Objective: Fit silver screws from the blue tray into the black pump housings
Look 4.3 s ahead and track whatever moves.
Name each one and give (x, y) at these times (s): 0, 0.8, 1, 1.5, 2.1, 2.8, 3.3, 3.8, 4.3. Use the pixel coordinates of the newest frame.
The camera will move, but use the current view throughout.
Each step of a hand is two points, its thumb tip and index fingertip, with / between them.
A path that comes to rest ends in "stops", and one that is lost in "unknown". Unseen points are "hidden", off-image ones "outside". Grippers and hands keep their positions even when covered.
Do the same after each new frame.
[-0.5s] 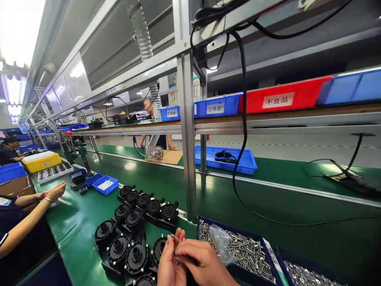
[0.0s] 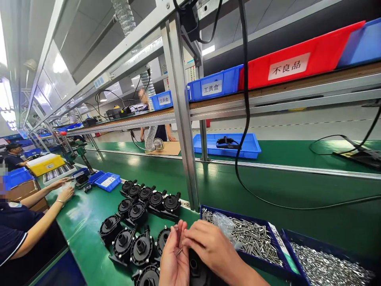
silver screw: (182, 238) (185, 228) (180, 227) (181, 230) (178, 216) hidden hidden hidden hidden
silver screw: (179, 252) (178, 253) (180, 253) (180, 253) (179, 253) (180, 251) (177, 252) (177, 248) (177, 244)
right hand: (184, 235)/(185, 244) (188, 228)/(183, 232) (186, 226)/(181, 229) (184, 229)/(180, 231) (178, 215)/(174, 216) (152, 209)/(153, 207) (178, 228)/(175, 232) (188, 251)/(176, 253) (179, 244)/(174, 250)

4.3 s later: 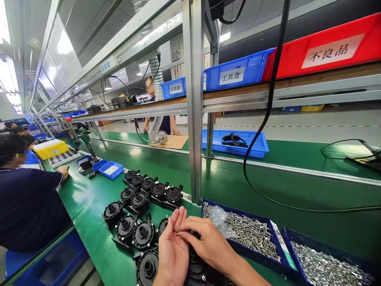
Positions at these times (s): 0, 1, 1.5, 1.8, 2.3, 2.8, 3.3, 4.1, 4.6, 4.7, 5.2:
silver screw: (179, 233) (177, 233) (164, 191) hidden hidden hidden hidden hidden hidden hidden hidden
small silver washer: hidden (174, 247) (178, 232) (177, 232) (176, 232) (180, 250) (182, 251) (185, 257) (184, 259) (182, 258) (179, 252)
left hand: (172, 218)/(178, 210) (166, 218)/(170, 209) (167, 216)/(175, 211) unknown
right hand: (181, 233)/(176, 238) (177, 233)/(175, 226) (169, 191)/(165, 193) (160, 183)/(161, 181) (156, 185)/(156, 182) (256, 232)/(246, 233) (263, 243)/(253, 239) (194, 234)/(186, 238) (195, 242)/(189, 245) (194, 242)/(188, 245) (184, 233)/(183, 234)

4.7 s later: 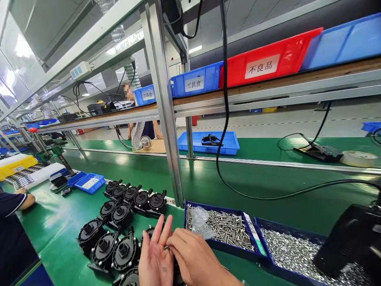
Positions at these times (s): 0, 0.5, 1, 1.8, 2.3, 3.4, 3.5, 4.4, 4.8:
silver screw: (166, 247) (163, 245) (169, 227) hidden hidden hidden hidden hidden hidden
small silver washer: (164, 269) (161, 264) (162, 261) (164, 257) hidden (159, 261) (159, 260) (157, 261) (156, 265)
left hand: (147, 228)/(163, 216) (146, 227)/(161, 215) (145, 228)/(157, 216) (142, 228)/(156, 216) (135, 232)/(151, 213) (132, 230)/(149, 210) (131, 231)/(148, 210) (140, 228)/(147, 213) (141, 227)/(148, 212)
right hand: (176, 248)/(170, 253) (165, 242)/(165, 243) (167, 227)/(164, 223) (130, 202)/(131, 198) (213, 212)/(208, 216) unknown

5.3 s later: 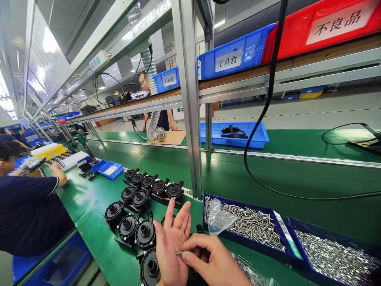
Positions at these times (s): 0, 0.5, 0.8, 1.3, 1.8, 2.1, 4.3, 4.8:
silver screw: (179, 253) (177, 228) (146, 189) hidden hidden hidden hidden hidden
silver screw: hidden hidden hidden hidden hidden hidden (219, 233) (191, 239)
left hand: (153, 217)/(172, 199) (161, 214)/(175, 207) (162, 215)/(174, 208) (161, 216)/(170, 207) (161, 216)/(171, 207) (162, 215)/(172, 207) (186, 216)/(193, 219) (183, 215)/(185, 216)
right hand: (182, 254)/(179, 256) (177, 223)/(175, 226) (148, 196)/(143, 189) (140, 196)/(140, 189) (140, 195)/(141, 189) (141, 196)/(142, 190) (223, 231)/(220, 235) (194, 245)/(192, 255)

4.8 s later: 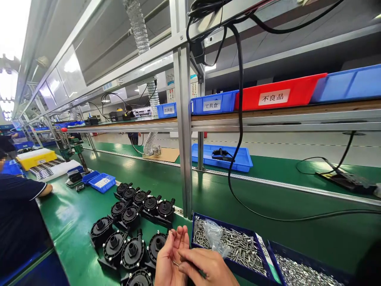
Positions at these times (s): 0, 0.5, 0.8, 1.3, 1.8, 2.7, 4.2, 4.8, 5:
silver screw: (179, 254) (183, 249) (184, 245) (183, 239) (182, 239) (183, 241) (177, 223) hidden hidden
left hand: (173, 233)/(174, 232) (174, 233)/(175, 231) (175, 231)/(175, 231) (177, 236)/(180, 236) (180, 237)/(181, 236) (179, 237)/(182, 239) (169, 227)/(174, 238) (165, 231)/(175, 237) (166, 229)/(175, 236)

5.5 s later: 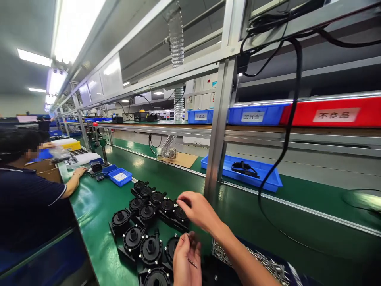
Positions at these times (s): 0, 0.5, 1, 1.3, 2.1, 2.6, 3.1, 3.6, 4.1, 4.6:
silver screw: (192, 264) (197, 252) (202, 239) (200, 237) (201, 241) (176, 217) hidden hidden hidden hidden
left hand: (189, 232)/(189, 236) (192, 238)/(196, 233) (196, 237)/(194, 236) (195, 237)/(193, 235) (199, 243)/(197, 242) (197, 236)/(196, 237) (193, 238)/(190, 235) (195, 235)/(195, 238) (212, 247)/(209, 244) (215, 252)/(214, 253)
right hand: (179, 201)/(178, 204) (197, 265)/(189, 259) (208, 239)/(202, 239) (206, 241)/(201, 242) (202, 244)/(200, 243) (180, 218)/(175, 219) (147, 220)/(148, 218) (170, 210)/(169, 208) outside/(265, 279) (268, 262)/(263, 263)

